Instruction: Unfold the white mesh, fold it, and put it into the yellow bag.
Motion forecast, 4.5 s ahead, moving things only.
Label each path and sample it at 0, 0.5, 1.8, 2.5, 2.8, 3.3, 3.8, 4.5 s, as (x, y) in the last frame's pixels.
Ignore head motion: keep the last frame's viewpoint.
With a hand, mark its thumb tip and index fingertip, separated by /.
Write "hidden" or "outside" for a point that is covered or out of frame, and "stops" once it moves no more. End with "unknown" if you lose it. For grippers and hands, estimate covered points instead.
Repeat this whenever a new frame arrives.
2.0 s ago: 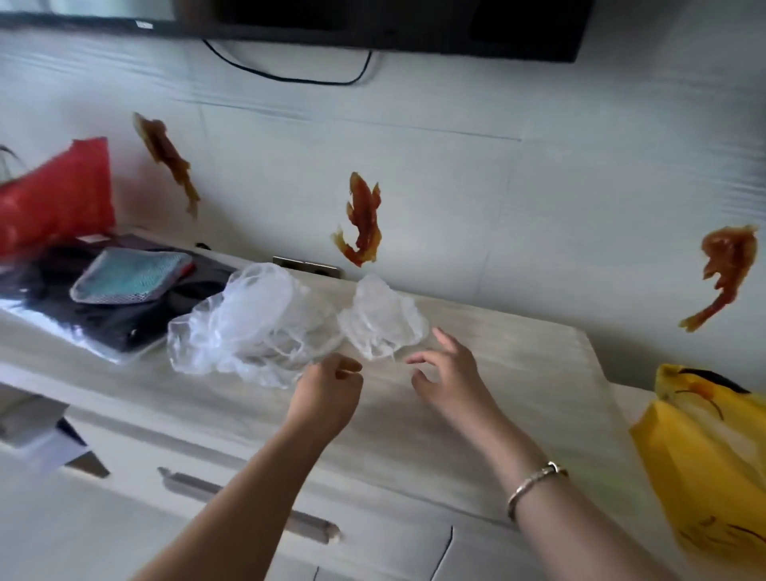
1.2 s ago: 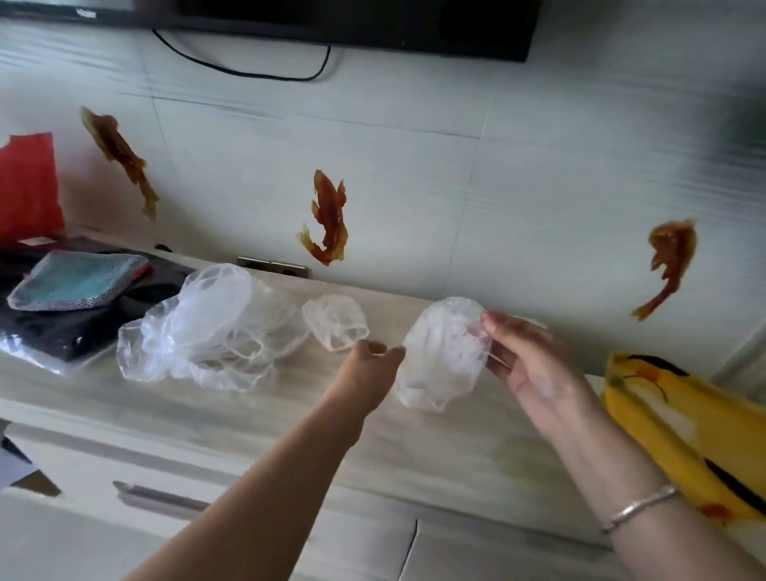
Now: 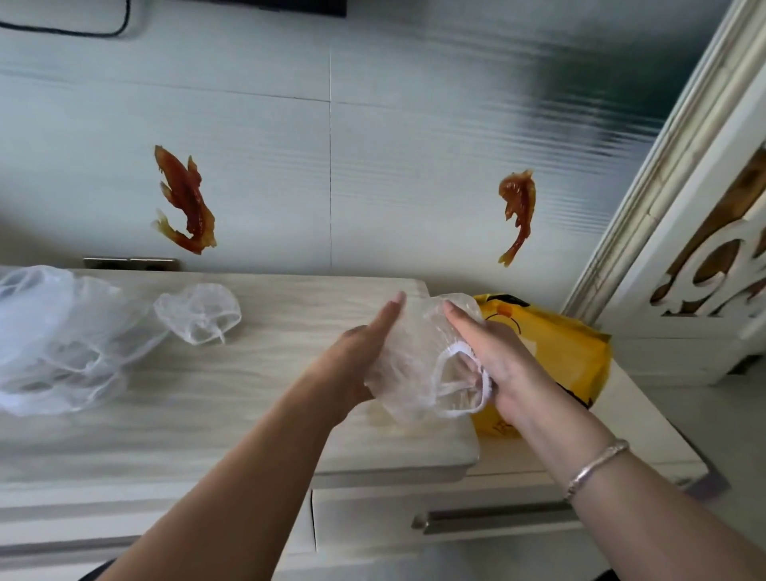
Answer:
white mesh cover: (429, 357) (408, 330) (387, 313) (401, 368) (388, 366) (362, 383) (354, 379) (355, 387)
left hand: (413, 301)/(420, 345) (360, 315)/(376, 338) (321, 304)/(341, 331) (372, 307)/(368, 341) (326, 310)/(330, 333) (292, 344)/(281, 337) (359, 407)/(337, 336) (347, 440)/(344, 373)
right hand: (439, 300)/(436, 337) (437, 320)/(417, 324) (424, 306)/(414, 317) (385, 317)/(397, 318) (401, 309)/(401, 343) (394, 330)/(399, 335) (366, 401)/(372, 347) (400, 412)/(365, 383)

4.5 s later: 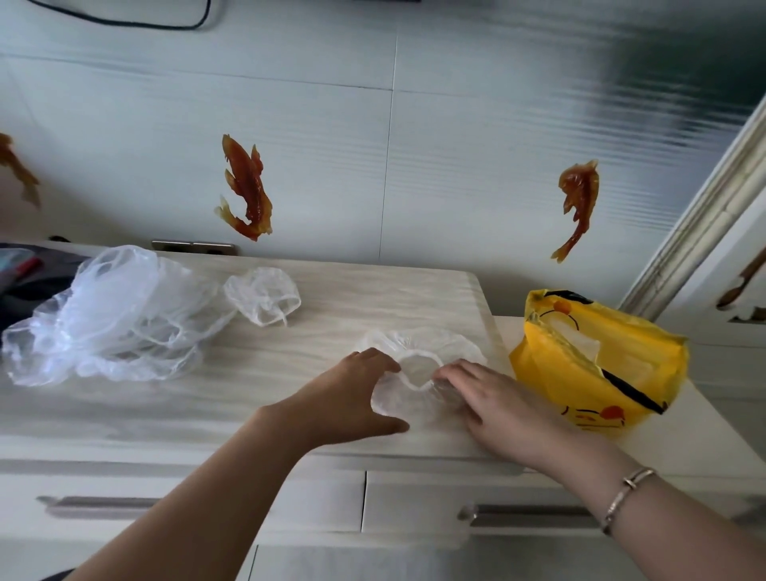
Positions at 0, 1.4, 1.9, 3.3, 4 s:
white mesh cover: (419, 374) (419, 350) (414, 345) (437, 342) (428, 337)
left hand: (410, 425)/(405, 361) (411, 353)/(421, 328) (405, 360)/(391, 324) (424, 359)/(422, 369) (409, 345)/(405, 336)
right hand: (461, 402)/(426, 371) (428, 336)/(420, 329) (421, 360)/(443, 322) (448, 342)/(452, 364) (437, 355)/(432, 346)

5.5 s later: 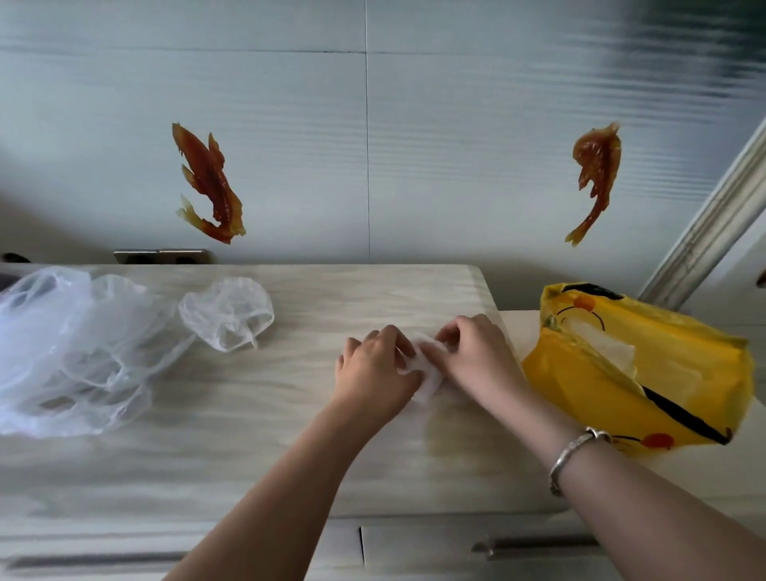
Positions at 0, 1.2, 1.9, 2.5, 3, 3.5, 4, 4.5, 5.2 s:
white mesh cover: (425, 365) (642, 331) (590, 342) hidden hidden hidden hidden hidden hidden
white mesh cover: (227, 313) (227, 313) (227, 313) (227, 313) (227, 313) (252, 329) (393, 306) (452, 337) (443, 333)
left hand: (415, 366)/(412, 349) (595, 312)/(579, 311) (563, 339)/(571, 316) (353, 356)/(366, 329) (146, 373)/(181, 364) (184, 312)/(170, 299) (372, 292)/(336, 296) (443, 335)/(422, 347) (334, 300)/(340, 306)
right hand: (416, 342)/(434, 343) (681, 336)/(644, 323) (619, 341)/(594, 329) (429, 334)/(410, 335) (218, 340)/(242, 328) (270, 293)/(248, 306) (440, 289)/(410, 280) (522, 332)/(522, 313) (526, 296)/(511, 304)

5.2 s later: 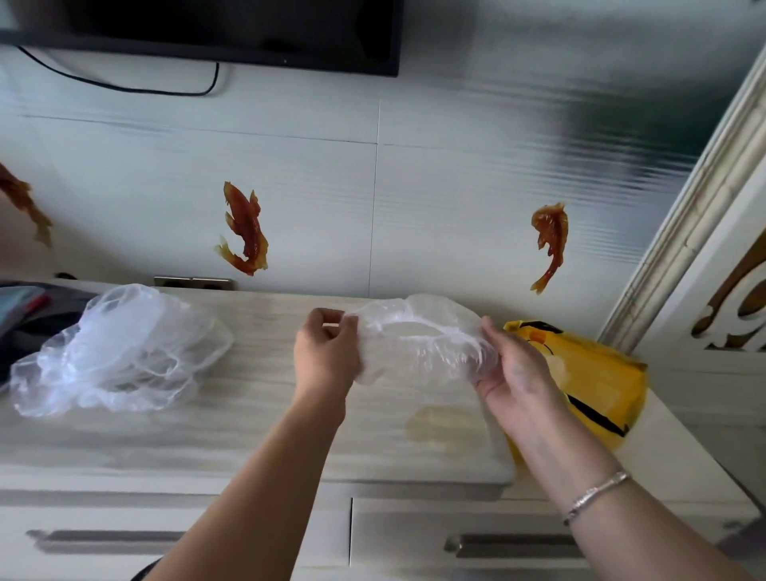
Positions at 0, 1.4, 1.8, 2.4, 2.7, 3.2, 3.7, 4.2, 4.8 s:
white mesh cover: (423, 344) (408, 398) (388, 402) (384, 409) (376, 399) (382, 387) (396, 389) (386, 386) (379, 385)
left hand: (348, 315)/(351, 319) (384, 365)/(388, 342) (394, 430)/(379, 359) (369, 440)/(359, 393) (359, 432)/(356, 394) (339, 367)/(327, 387) (375, 391)/(392, 370) (375, 395)/(383, 362) (367, 393)/(364, 360)
right hand: (478, 318)/(469, 324) (429, 373)/(419, 347) (401, 418)/(400, 366) (417, 446)/(391, 400) (407, 399)/(406, 405) (414, 369)/(428, 393) (409, 371)/(422, 372) (389, 391)/(393, 356) (386, 397)/(392, 362)

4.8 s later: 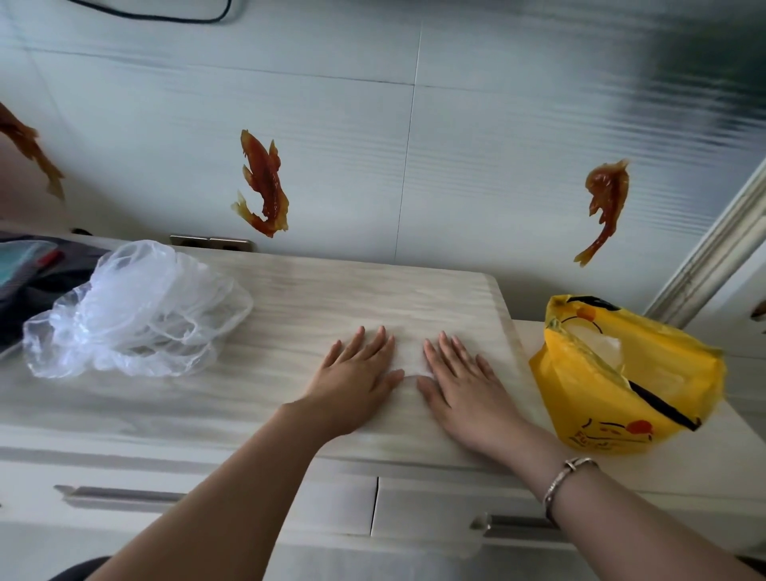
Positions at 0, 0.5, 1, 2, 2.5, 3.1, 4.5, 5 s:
white mesh cover: (410, 359) (413, 380) (427, 367) (423, 355) (428, 358) (428, 340) (430, 318) (526, 333)
left hand: (399, 368)/(395, 332) (359, 373)/(376, 370) (374, 394)/(413, 373) (405, 364)/(397, 367) (404, 354)/(421, 342) (413, 342)/(399, 362) (414, 288)/(413, 317) (502, 297)/(501, 315)
right hand: (420, 374)/(426, 335) (412, 412)/(405, 361) (442, 408)/(431, 394) (440, 361)/(425, 357) (430, 393)/(420, 345) (430, 356)/(439, 365) (439, 314)/(441, 317) (548, 303)/(545, 331)

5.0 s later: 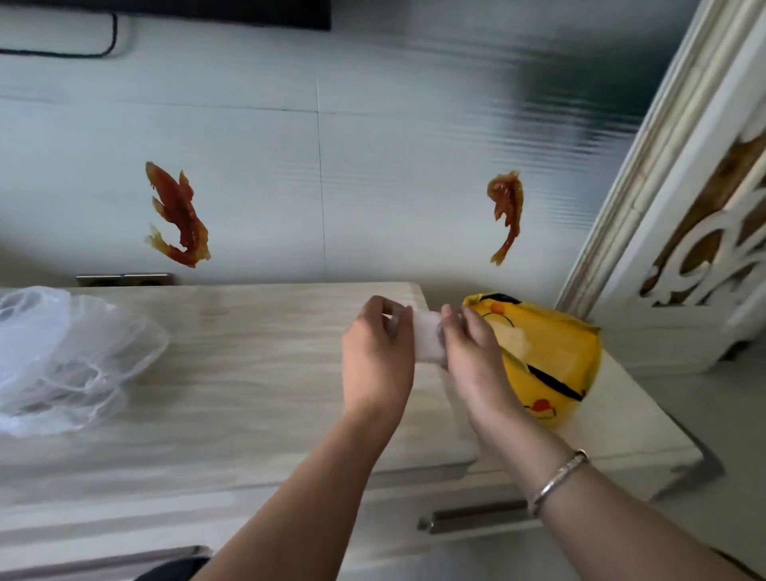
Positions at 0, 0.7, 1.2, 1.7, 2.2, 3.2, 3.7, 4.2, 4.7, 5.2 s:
white mesh cover: (427, 335) (526, 327) (496, 347) hidden hidden hidden hidden hidden hidden hidden
white mesh cover: (30, 327) (30, 327) (30, 327) (30, 327) (30, 327) (162, 301) (306, 311) (317, 310) (330, 339) (322, 328)
left hand: (403, 305)/(404, 321) (490, 321)/(481, 306) (488, 322)/(477, 336) (401, 308)/(405, 321) (137, 365)/(161, 354) (122, 350)/(134, 319) (275, 288)/(288, 303) (261, 285)/(272, 298) (328, 327)/(324, 329) (317, 305)/(302, 308)
right hand: (446, 305)/(443, 331) (543, 326)/(525, 323) (510, 346)/(492, 337) (470, 312)/(453, 306) (253, 364)/(228, 367) (192, 329)/(179, 334) (333, 302)/(322, 308) (357, 311)/(348, 310) (349, 296)/(346, 307) (323, 307)/(309, 325)

